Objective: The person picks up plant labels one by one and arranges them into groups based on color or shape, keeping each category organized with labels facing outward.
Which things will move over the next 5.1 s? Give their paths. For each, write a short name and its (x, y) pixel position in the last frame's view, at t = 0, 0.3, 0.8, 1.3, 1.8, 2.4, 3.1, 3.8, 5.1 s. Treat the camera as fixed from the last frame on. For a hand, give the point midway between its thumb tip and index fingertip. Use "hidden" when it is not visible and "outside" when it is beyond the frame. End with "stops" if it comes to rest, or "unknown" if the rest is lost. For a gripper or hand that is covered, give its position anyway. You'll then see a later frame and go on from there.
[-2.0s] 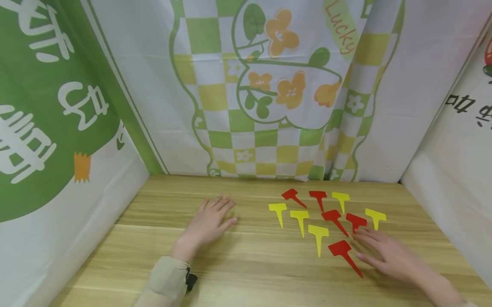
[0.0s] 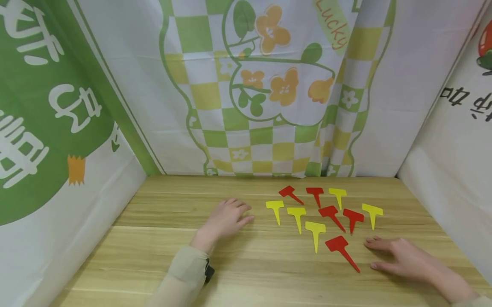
left hand: (246, 211) (250, 211) (257, 214) (260, 216) (263, 217) (267, 218) (268, 215) stops

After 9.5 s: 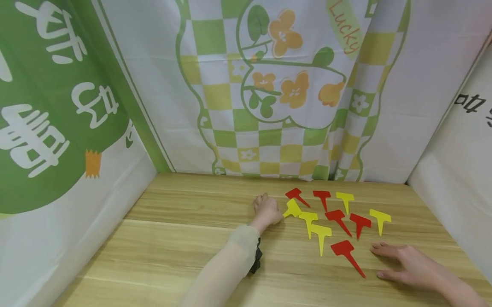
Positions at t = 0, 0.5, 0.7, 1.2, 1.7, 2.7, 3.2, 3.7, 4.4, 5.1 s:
yellow T-shaped plant label: (291, 210) (290, 208) (288, 207) (270, 203) (257, 203) (228, 200) (217, 199) (208, 198) (204, 198) (199, 199)
left hand: (271, 217) (272, 216) (271, 215) (255, 211) (242, 209) (215, 206) (204, 206) (195, 206) (189, 205) (186, 207)

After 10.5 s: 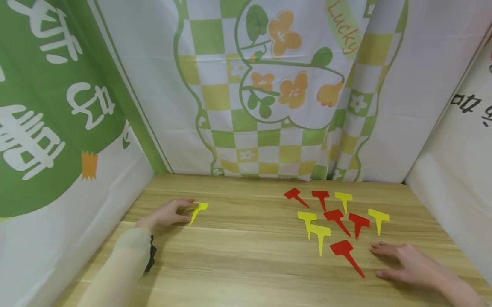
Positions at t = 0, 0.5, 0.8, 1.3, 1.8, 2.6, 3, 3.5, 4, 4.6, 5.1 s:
right hand: (362, 258) (362, 258) (362, 258) (361, 257) (359, 258) (342, 244) (330, 234) (319, 227) (310, 222) (303, 224) (300, 225)

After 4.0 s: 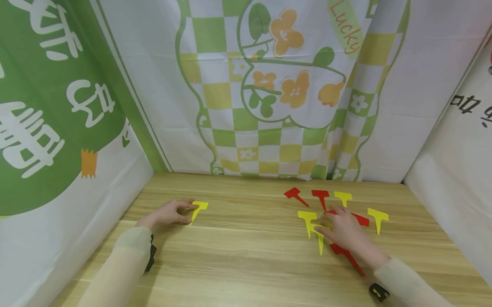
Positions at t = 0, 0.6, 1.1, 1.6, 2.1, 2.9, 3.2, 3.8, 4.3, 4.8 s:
right hand: (311, 222) (304, 223) stops

